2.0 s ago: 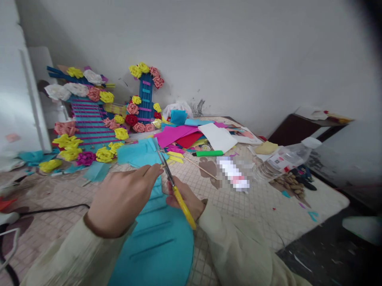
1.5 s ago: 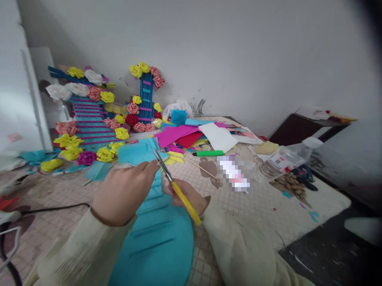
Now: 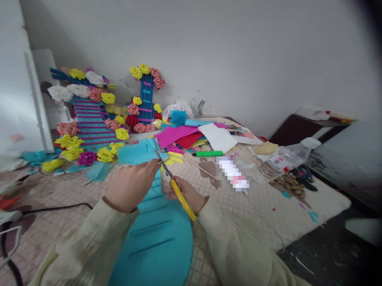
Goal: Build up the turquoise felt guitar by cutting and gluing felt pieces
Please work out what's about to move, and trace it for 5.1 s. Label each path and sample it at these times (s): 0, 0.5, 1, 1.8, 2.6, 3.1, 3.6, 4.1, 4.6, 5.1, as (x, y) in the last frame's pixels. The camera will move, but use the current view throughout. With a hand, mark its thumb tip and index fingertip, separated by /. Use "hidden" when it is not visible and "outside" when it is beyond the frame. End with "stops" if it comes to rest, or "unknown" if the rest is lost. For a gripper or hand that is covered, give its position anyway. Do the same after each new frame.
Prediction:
scissors with yellow and red handles: (171, 178) (172, 178) (172, 178) (171, 178) (172, 179) (184, 175) (191, 179) (204, 177) stops
longer wooden stick: (161, 161) (161, 162) (161, 162) (161, 162) (161, 162) (146, 152) (162, 162) (170, 179) stops
left hand: (155, 170)/(155, 166) (151, 172)/(155, 168) (149, 170)/(155, 167) (152, 172)/(157, 165) (152, 171)/(159, 164) (143, 157)/(143, 166) (159, 166)/(158, 168) (169, 181)/(165, 187) (165, 181)/(169, 182) (165, 182)/(169, 180)
right hand: (165, 196)/(172, 190) (165, 189)/(168, 189) (167, 196)/(175, 192) (164, 191)/(173, 193) (169, 198)/(174, 194) (183, 185)/(186, 175) (197, 177)/(196, 167) (171, 183)/(171, 183) (173, 181)/(176, 183) (175, 178)/(177, 183)

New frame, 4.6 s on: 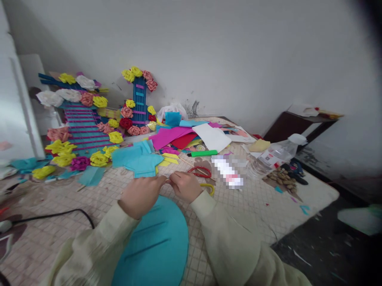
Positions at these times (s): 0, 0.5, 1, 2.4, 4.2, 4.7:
scissors with yellow and red handles: (198, 177) (198, 177) (198, 177) (188, 178) (177, 177) (178, 178)
longer wooden stick: (167, 180) (166, 179) (162, 170) (152, 168) (137, 168) (140, 169)
short wooden stick piece: hidden hidden (169, 171) (164, 167) (155, 164) (157, 166)
left hand: (160, 183)/(163, 184) (159, 183)/(164, 182) (164, 172)/(165, 175) (164, 166)/(164, 172) (156, 169)/(155, 168) (156, 172)/(156, 169)
right hand: (168, 182)/(171, 184) (170, 179)/(172, 184) (178, 173)/(169, 174) (193, 190)/(191, 176) (164, 200)/(179, 173) (165, 198)/(179, 174)

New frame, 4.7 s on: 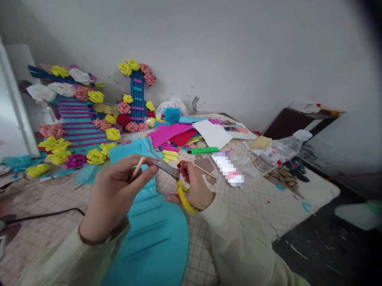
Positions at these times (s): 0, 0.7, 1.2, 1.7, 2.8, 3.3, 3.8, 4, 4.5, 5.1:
scissors with yellow and red handles: (178, 176) (184, 172) (181, 174) (181, 173) (178, 176) (178, 176) (199, 154) (194, 156) (197, 155) (187, 161)
longer wooden stick: (138, 167) (135, 174) (127, 184) (125, 185) (130, 173) (129, 173) hidden hidden hidden (107, 184)
short wooden stick piece: (156, 164) (153, 166) (148, 164) (140, 162) (159, 168) (158, 169) (161, 168) (149, 164) hidden hidden
left hand: (155, 170)/(155, 167) (157, 168)/(154, 166) (144, 168)/(143, 165) (145, 165)/(147, 160) (159, 169)/(157, 167) (159, 170)/(156, 171) (162, 168)/(162, 169) (152, 166)/(150, 167) (110, 178)/(110, 180) (115, 172)/(124, 175)
right hand: (165, 197)/(179, 172) (171, 182)/(186, 174) (170, 185)/(184, 175) (171, 184)/(183, 174) (169, 188)/(179, 173) (170, 188)/(180, 175) (186, 161)/(193, 163) (182, 165)/(191, 164) (186, 159)/(193, 161) (177, 167)/(185, 168)

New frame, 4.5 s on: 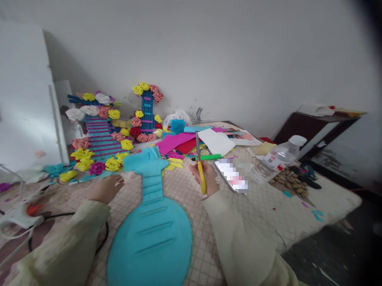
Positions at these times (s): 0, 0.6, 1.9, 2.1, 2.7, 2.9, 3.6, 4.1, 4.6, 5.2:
scissors with yellow and red handles: (199, 161) (189, 167) (176, 181) stops
longer wooden stick: hidden (123, 185) (141, 181) stops
left hand: (124, 182)/(124, 184) (129, 175)/(136, 178) (155, 176)/(159, 175) (157, 177)/(158, 180) (157, 178)/(160, 183) (157, 179)/(159, 183) (154, 176)/(161, 171) (155, 177)/(159, 180) (154, 179)/(158, 184) (155, 176)/(160, 180)
right hand: (189, 165)/(196, 167) (181, 172)/(189, 173) (169, 194)/(176, 177) (170, 193)/(176, 177) (172, 193)/(177, 178) (173, 193)/(177, 178) (172, 191)/(179, 177) (171, 193)/(177, 177) (173, 194)/(178, 178) (172, 191)/(183, 184)

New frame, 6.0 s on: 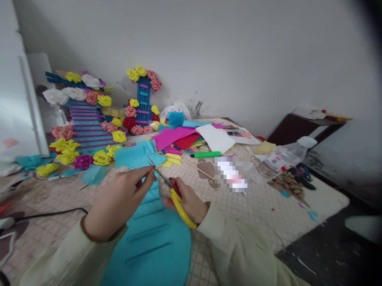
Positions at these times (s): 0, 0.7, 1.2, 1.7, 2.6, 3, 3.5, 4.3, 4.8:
scissors with yellow and red handles: (171, 188) (170, 187) (179, 179) (177, 179) (172, 184) stops
longer wooden stick: hidden hidden hidden hidden (127, 165) (144, 168) (150, 170) stops
short wooden stick piece: hidden hidden hidden hidden (140, 156) (153, 162) (159, 165) stops
right hand: (162, 200)/(173, 192) (162, 202)/(172, 196) (170, 189)/(177, 186) (170, 190)/(176, 186) (163, 196)/(173, 191) stops

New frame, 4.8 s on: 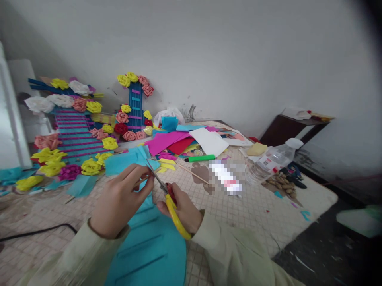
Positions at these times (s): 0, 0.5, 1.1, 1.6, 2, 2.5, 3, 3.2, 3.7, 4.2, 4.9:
longer wooden stick: (141, 180) (145, 177) (146, 177) (148, 176) (148, 176) (147, 176) (144, 178) (145, 178) (149, 176) stops
right hand: (156, 205)/(167, 199) (156, 205)/(166, 200) (156, 205)/(167, 200) (156, 205)/(168, 200) (157, 205)/(168, 200) (160, 204)/(167, 201) (169, 211)/(172, 205) (168, 210)/(171, 204) (162, 204)/(169, 199) (163, 208)/(169, 202) (165, 216)/(170, 206)

